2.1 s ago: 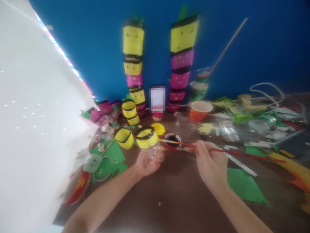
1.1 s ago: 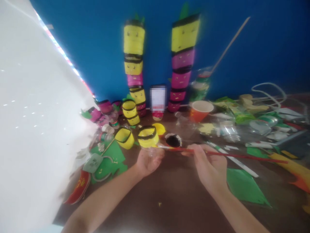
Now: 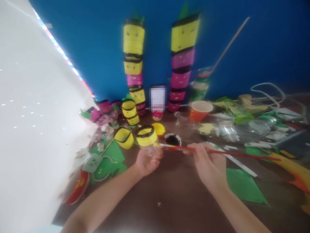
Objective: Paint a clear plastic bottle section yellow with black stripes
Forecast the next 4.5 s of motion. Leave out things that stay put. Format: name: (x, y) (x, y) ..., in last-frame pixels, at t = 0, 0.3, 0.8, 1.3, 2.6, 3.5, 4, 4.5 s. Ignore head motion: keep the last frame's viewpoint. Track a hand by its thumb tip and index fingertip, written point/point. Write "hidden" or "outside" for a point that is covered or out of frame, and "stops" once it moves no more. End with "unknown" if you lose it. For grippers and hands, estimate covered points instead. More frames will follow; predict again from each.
left hand: (154, 146)/(158, 146) (156, 148)/(159, 148) (158, 150)/(159, 155) (157, 150)/(160, 155) (156, 147)/(161, 151) (158, 151)/(160, 157) (159, 153)/(160, 157) (158, 153)/(160, 156)

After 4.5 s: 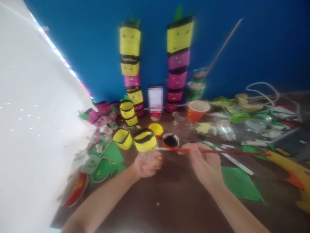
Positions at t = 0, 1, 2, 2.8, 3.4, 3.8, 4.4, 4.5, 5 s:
clear plastic bottle section with yellow paint and black rim: (147, 145) (147, 143) (144, 137) (142, 138) (142, 137) (144, 137) stops
long red paintbrush: (211, 151) (222, 148) (219, 147) (188, 121) (183, 116) (188, 130) (200, 160) (199, 161) (198, 162)
left hand: (157, 154)/(158, 156) (153, 146)/(156, 150) (152, 149)/(149, 139) (150, 145)/(142, 140) (151, 145)/(142, 140) (150, 145)/(145, 140) (156, 148)/(143, 145) stops
right hand: (190, 145)/(185, 149) (206, 137)/(201, 141) (202, 138)/(196, 137) (169, 123)/(168, 129) (167, 119)/(168, 127) unknown

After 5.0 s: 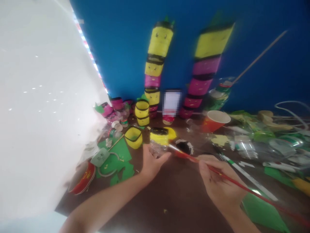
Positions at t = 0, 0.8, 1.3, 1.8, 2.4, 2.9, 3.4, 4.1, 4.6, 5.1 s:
long red paintbrush: (224, 175) (220, 180) (223, 181) (218, 182) (223, 182) (222, 182) (220, 183) (228, 178) (226, 174) (228, 170)
right hand: (199, 163)/(200, 164) (197, 166)/(196, 166) (199, 166)/(198, 168) (197, 166)/(195, 167) (199, 167)/(198, 168) (199, 167)/(197, 167) (194, 167)/(191, 167) (203, 163)/(202, 164) (206, 161)/(202, 162) (202, 158)/(199, 158)

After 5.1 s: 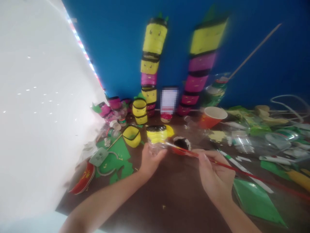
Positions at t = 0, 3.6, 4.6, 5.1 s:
long red paintbrush: (223, 164) (232, 161) (232, 162) (237, 158)
left hand: (164, 150)/(157, 145) (157, 144)/(160, 146) (157, 144)/(159, 146) (156, 146)/(157, 143)
right hand: (198, 154)/(196, 153) (207, 150)/(202, 150) (205, 150)/(203, 150) (220, 148)/(218, 151)

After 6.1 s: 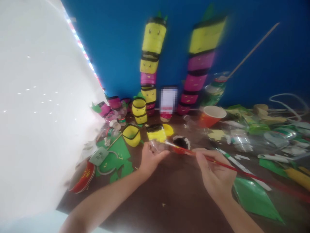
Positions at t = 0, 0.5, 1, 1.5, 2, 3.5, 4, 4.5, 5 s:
long red paintbrush: (222, 164) (220, 165) (229, 163) (225, 165) (219, 168) (224, 166) (221, 168) (221, 168) (220, 165)

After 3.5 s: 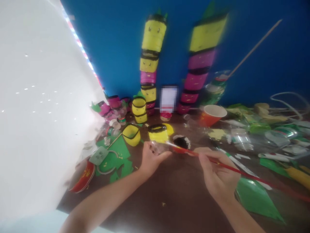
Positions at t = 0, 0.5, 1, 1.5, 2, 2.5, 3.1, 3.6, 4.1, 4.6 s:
right hand: (199, 152)/(197, 156) (193, 155)/(193, 157) (193, 155)/(193, 157) (195, 152)/(193, 157) (195, 152)/(194, 156) (198, 151)/(197, 155) (197, 151)/(194, 150) (196, 152)/(196, 152) (198, 149)/(196, 151) (201, 148)/(199, 151)

